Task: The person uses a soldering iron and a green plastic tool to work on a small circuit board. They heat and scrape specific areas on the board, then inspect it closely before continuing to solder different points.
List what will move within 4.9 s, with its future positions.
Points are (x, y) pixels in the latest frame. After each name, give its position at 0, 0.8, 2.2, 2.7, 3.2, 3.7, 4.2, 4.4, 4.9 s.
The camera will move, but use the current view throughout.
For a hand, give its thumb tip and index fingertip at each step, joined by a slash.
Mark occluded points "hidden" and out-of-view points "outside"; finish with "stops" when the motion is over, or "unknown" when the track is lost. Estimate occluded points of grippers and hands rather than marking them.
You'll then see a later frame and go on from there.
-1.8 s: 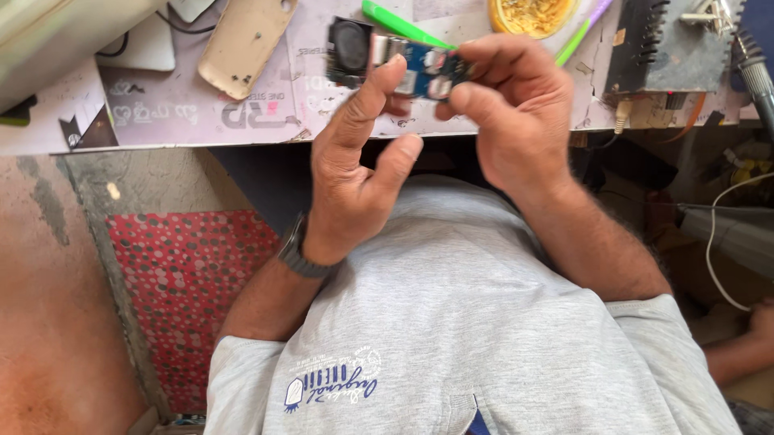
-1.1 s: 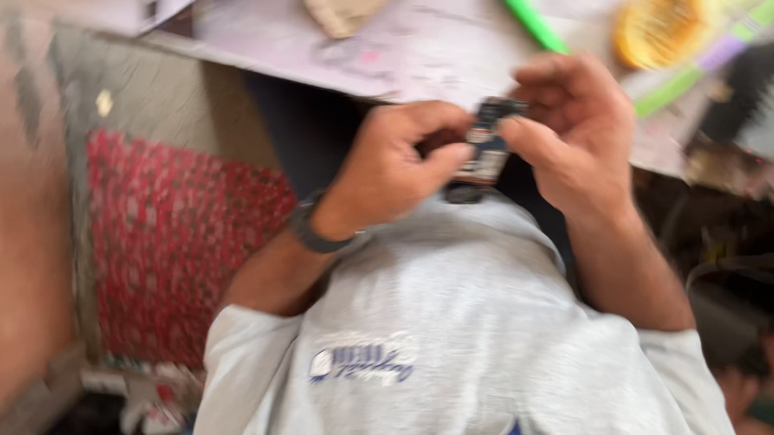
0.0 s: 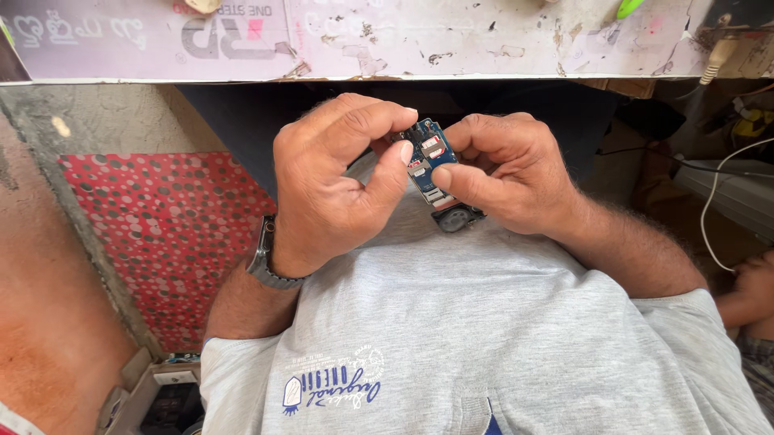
blue phone circuit board with speaker: (437, 176) (438, 175) (450, 178) (452, 178) (452, 179) stops
left hand: (402, 142)/(406, 115) (415, 142)/(424, 121) (429, 149)/(443, 126) (430, 150)/(444, 130) (431, 151)/(446, 129) (433, 152)/(447, 132) (432, 153)/(447, 131) (432, 152)/(446, 129) (432, 156)/(449, 137)
right hand: (440, 174)/(434, 167) (444, 150)/(431, 161) (454, 148)/(439, 154) (455, 147)/(441, 156) (455, 150)/(441, 153) (457, 153)/(437, 155) (456, 153)/(437, 153) (458, 152)/(438, 149) (462, 159)/(445, 156)

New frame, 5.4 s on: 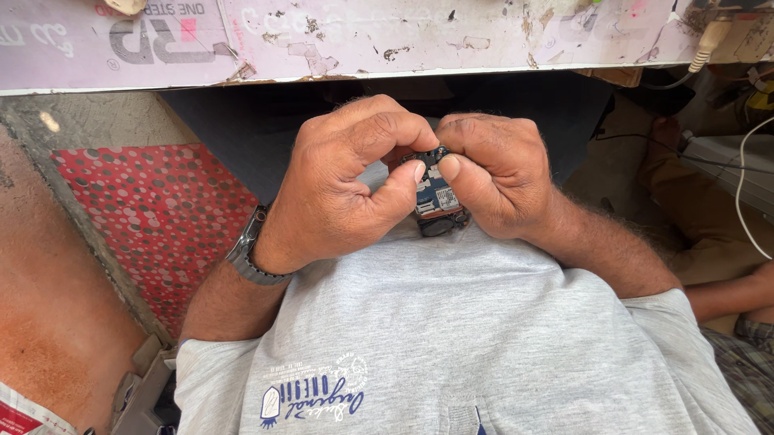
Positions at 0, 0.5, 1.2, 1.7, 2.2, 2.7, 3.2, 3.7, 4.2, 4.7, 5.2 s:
blue phone circuit board with speaker: (438, 191) (434, 192) (434, 194) (435, 194) (433, 193) (433, 192) (434, 193) (435, 193) (443, 163) (476, 148) (486, 125)
left hand: (412, 166)/(427, 143) (413, 164)/(432, 141) (413, 166)/(431, 143) (414, 167)/(432, 145) (411, 166)/(429, 144) (411, 163)/(430, 141) (413, 165)/(432, 143) (412, 164)/(428, 144) (399, 155)/(411, 130) (417, 155)/(432, 132) (407, 146)/(415, 115)
right hand: (439, 161)/(435, 161) (437, 158)/(439, 155) (440, 156)/(436, 153) (442, 159)/(440, 158) (439, 154)/(437, 155) (437, 154)/(438, 151) (441, 155)/(439, 154) (447, 159)/(438, 162) (457, 170)/(443, 150) (480, 148)/(477, 95) (491, 140)/(502, 85)

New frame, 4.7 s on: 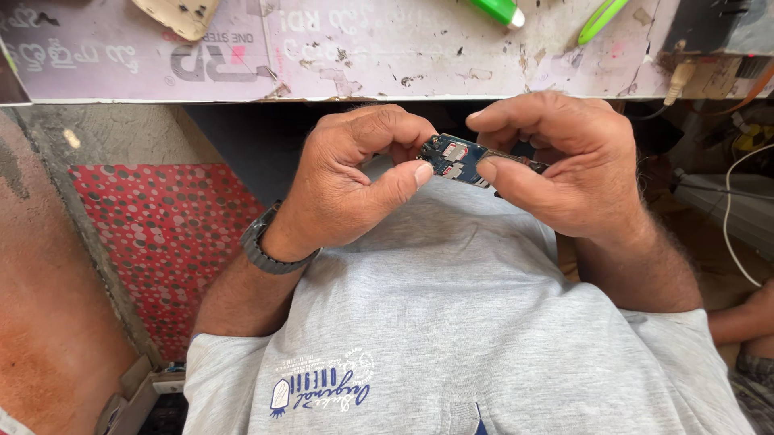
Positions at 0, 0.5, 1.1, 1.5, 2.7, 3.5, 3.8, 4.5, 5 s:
blue phone circuit board with speaker: (478, 164) (487, 145) (478, 148) (466, 163) (381, 42) (382, 47) (381, 47) (360, 65) (355, 90)
left hand: (426, 168)/(439, 149) (417, 160)/(425, 132) (417, 149)/(420, 131) (420, 156)/(444, 161) (402, 122)/(380, 19) (406, 129)/(382, 13) (407, 130)/(380, 30) (408, 145)/(367, 14) (412, 159)/(361, 48)
right hand: (481, 166)/(479, 119) (491, 160)/(501, 112) (482, 151)/(494, 124) (489, 171)/(474, 138) (422, 141)/(425, 125) (423, 147)/(441, 125) (430, 143)/(452, 128) (437, 139)/(465, 128) (450, 141)/(468, 121)

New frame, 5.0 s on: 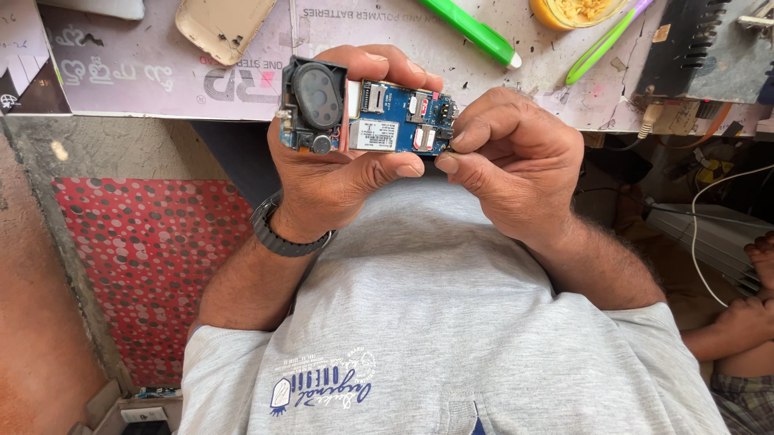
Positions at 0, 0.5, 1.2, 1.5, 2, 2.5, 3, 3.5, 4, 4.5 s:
blue phone circuit board with speaker: (366, 114) (366, 108) (365, 112) (366, 117) (369, 117) (375, 120) (381, 121) (378, 120) (373, 105) (313, 86)
black soldering iron: (769, 89) (769, 89) (769, 89) (769, 89) (769, 89) (769, 89) (769, 89) (769, 89) (769, 89) outside
left hand: (415, 173)/(378, 80) (412, 165)/(376, 74) (412, 171)/(375, 76) (414, 174)/(374, 81) (416, 170)/(383, 68) (425, 168)/(387, 71) (429, 163)/(393, 74) (427, 166)/(391, 74) (416, 156)/(384, 63) (352, 109)/(312, 45)
right hand: (445, 161)/(460, 144) (455, 153)/(460, 149) (443, 168)/(455, 145) (452, 158)/(455, 148) (457, 155)/(457, 147) (459, 150)/(459, 148) (461, 148)/(462, 142) (459, 150)/(459, 145) (454, 153)/(469, 137) outside

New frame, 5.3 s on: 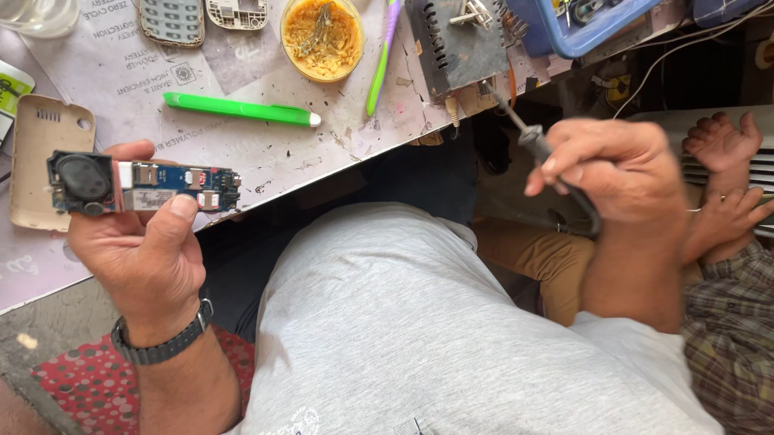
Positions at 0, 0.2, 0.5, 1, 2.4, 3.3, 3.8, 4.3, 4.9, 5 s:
blue phone circuit board with speaker: (143, 186) (148, 177) (171, 165) (156, 158) (153, 130) (157, 130) (154, 128) (157, 129) stops
black soldering iron: (550, 163) (504, 168) (325, 232) (272, 208) (220, 165) (223, 164) (216, 159) stops
left hand: (188, 199)/(142, 162) (191, 190)/(150, 149) (195, 177)/(163, 147) (177, 163)/(111, 147) (173, 138)/(95, 112) (173, 137)/(103, 112) (169, 137)/(105, 110) (173, 140)/(103, 114) (175, 136)/(108, 115) (175, 134)/(111, 116)
right hand: (565, 175)/(549, 167) (533, 207)/(523, 163) (378, 231)/(360, 207) (293, 209)/(282, 195) (280, 183)/(256, 167) (278, 177)/(255, 166) (273, 178)/(257, 162) (279, 175)/(261, 162) (277, 182)/(259, 161) (279, 185)/(260, 162)

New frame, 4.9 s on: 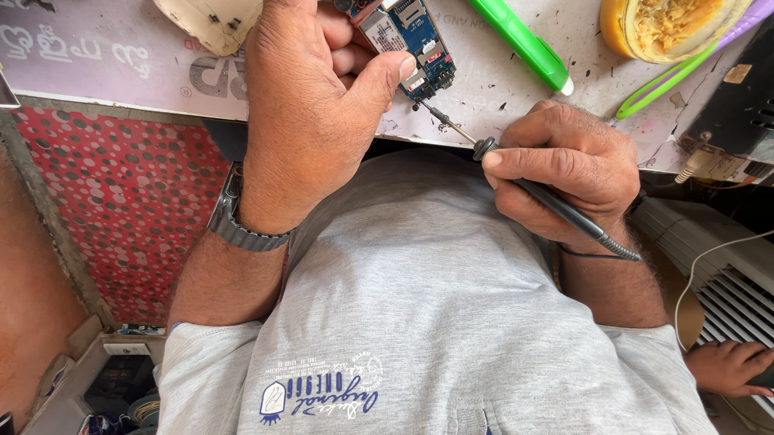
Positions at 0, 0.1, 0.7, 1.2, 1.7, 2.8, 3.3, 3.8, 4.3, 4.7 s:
right hand: (480, 178)/(489, 152) (480, 183)/(490, 155) (472, 182)/(479, 161) (484, 183)/(492, 158) (479, 178)/(487, 155) (487, 164)/(490, 144) stops

